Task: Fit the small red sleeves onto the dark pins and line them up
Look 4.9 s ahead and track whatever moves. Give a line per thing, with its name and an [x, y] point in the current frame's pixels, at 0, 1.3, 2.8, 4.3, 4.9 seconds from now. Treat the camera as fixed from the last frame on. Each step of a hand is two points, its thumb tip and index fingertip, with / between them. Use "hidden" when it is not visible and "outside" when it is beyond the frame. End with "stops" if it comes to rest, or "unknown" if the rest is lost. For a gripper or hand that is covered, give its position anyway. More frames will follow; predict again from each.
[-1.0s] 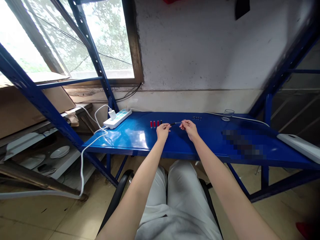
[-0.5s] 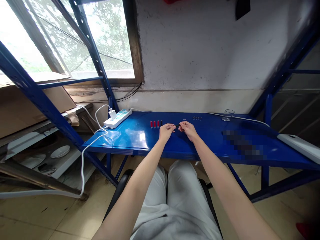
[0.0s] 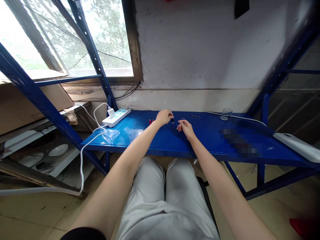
black connector sleeve: [173, 120] [164, 121] [163, 122] [166, 123] [166, 125]
left hand: [173, 118]/[173, 118] [164, 122]/[167, 120] [155, 123]/[158, 128] [161, 124]/[160, 119] [165, 127]/[166, 123]
right hand: [179, 121]/[179, 123] [180, 122]/[180, 124] [177, 125]/[176, 128] [167, 123]/[166, 124] [171, 127]/[170, 127]

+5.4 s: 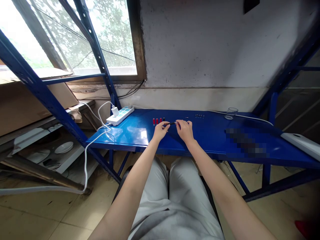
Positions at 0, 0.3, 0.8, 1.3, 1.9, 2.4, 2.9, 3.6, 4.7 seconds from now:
black connector sleeve: [172, 123] [172, 124] [172, 125] [170, 126] [168, 123] [164, 124] [171, 126] [184, 115] [181, 117]
left hand: [170, 125]/[170, 124] [170, 126]/[170, 125] [169, 125]/[170, 125] [167, 122]/[169, 129] [165, 121]/[166, 127] [164, 121]/[165, 124] [171, 124]/[170, 126] stops
right hand: [178, 123]/[175, 122] [177, 123]/[176, 126] [176, 123]/[176, 128] [175, 124]/[174, 129] [176, 124]/[175, 124] [178, 123]/[177, 123] [171, 128]/[171, 129] [183, 118]/[184, 119] [182, 120]/[182, 120]

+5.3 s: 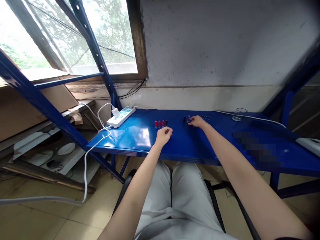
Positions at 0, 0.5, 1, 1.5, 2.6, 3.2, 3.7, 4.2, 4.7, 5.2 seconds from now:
black connector sleeve: [166, 123] [166, 123] [166, 123] [167, 124] [179, 110] [185, 111] [183, 110] [180, 111] stops
left hand: [172, 130]/[173, 132] [160, 124]/[163, 127] [159, 124]/[162, 127] [160, 124]/[162, 127] [177, 110]/[175, 110] [181, 110]/[180, 110] [179, 109]/[177, 114] [176, 104]/[174, 116] [174, 111]/[173, 113] [174, 113]/[174, 112]
right hand: [188, 124]/[189, 121] [173, 127]/[173, 126] [165, 128]/[167, 127] [166, 127]/[168, 126] [185, 111]/[184, 112] [191, 103]/[187, 115] [190, 103]/[184, 114] [187, 103]/[184, 114] [185, 107]/[185, 114] [185, 108]/[185, 115]

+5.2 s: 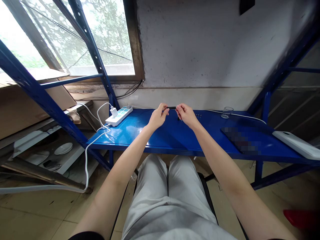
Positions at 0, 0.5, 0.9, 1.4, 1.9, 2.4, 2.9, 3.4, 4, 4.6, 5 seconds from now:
black connector sleeve: [172, 108] [172, 109] [171, 108] [171, 110] [171, 109] [170, 111] [169, 112] [167, 114] [169, 112] [172, 117] [181, 116]
small metal pin: hidden hidden hidden hidden [176, 109] [175, 112] [173, 112] [171, 114] hidden hidden hidden
left hand: [168, 110]/[168, 109] [168, 108]/[167, 114] [167, 104]/[165, 113] [168, 107]/[164, 114] [168, 110]/[167, 111] [166, 112]/[166, 112] [165, 111]/[165, 116] [164, 109]/[163, 115] [169, 114]/[167, 118] [173, 115]/[172, 117] [174, 124]/[175, 126]
right hand: [177, 105]/[177, 111] [177, 107]/[176, 112] [177, 107]/[177, 112] [178, 109]/[177, 113] [180, 108]/[178, 116] [177, 110]/[176, 116] [176, 111]/[176, 116] [172, 116]/[172, 115] [170, 117]/[171, 117] [171, 119]/[173, 120] [181, 117]/[182, 119]

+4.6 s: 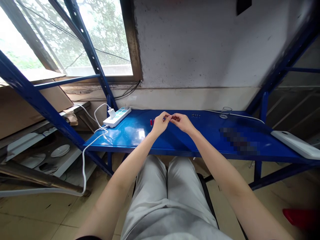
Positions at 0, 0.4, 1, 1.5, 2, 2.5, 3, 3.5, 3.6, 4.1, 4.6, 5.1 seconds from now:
black connector sleeve: [170, 117] [180, 117] [182, 119] [177, 119] stops
red connector sleeve: hidden [158, 121] [158, 121] [158, 121] [158, 121] [158, 121] hidden hidden hidden [166, 111] stops
small metal pin: hidden [158, 124] [158, 124] [158, 124] [158, 124] hidden hidden hidden hidden [169, 113] stops
left hand: [171, 116]/[170, 118] [173, 125]/[174, 127] [168, 127]/[170, 130] [168, 126]/[169, 130] [168, 127]/[169, 130] [157, 120]/[159, 122] [159, 121]/[157, 114] [158, 122]/[158, 121] [159, 122]/[159, 122] [164, 108]/[166, 111] [165, 107]/[167, 108] [163, 106]/[166, 110]
right hand: [169, 120]/[171, 121] [179, 118]/[181, 119] [181, 121]/[182, 122] [177, 121]/[179, 122] [181, 122]/[181, 123] [179, 122]/[181, 123] [180, 122]/[181, 125] [174, 122]/[175, 126] [174, 122]/[175, 126] [175, 113]/[174, 120] [173, 106]/[171, 115] [174, 107]/[173, 115]

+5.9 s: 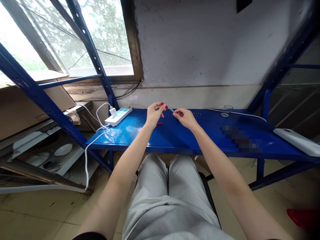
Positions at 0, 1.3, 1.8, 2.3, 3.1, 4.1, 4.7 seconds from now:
red connector sleeve: [165, 106] [178, 120] [179, 120] [179, 120] hidden hidden hidden
red connector sleeve: [159, 123] [159, 123] hidden hidden [167, 119] [165, 118] [163, 119]
small metal pin: [171, 110] [182, 120] [182, 121] hidden hidden hidden hidden
left hand: [166, 105]/[165, 106] [179, 122]/[178, 123] [168, 121]/[166, 118] [164, 125]/[166, 125] [169, 119]/[166, 118] [166, 119]/[164, 117] [166, 119]/[164, 118]
right hand: [174, 113]/[174, 114] [182, 122]/[183, 124] [182, 123]/[183, 124] [182, 121]/[182, 125] [176, 118]/[173, 125] [172, 120]/[171, 120] [170, 124]/[169, 123]

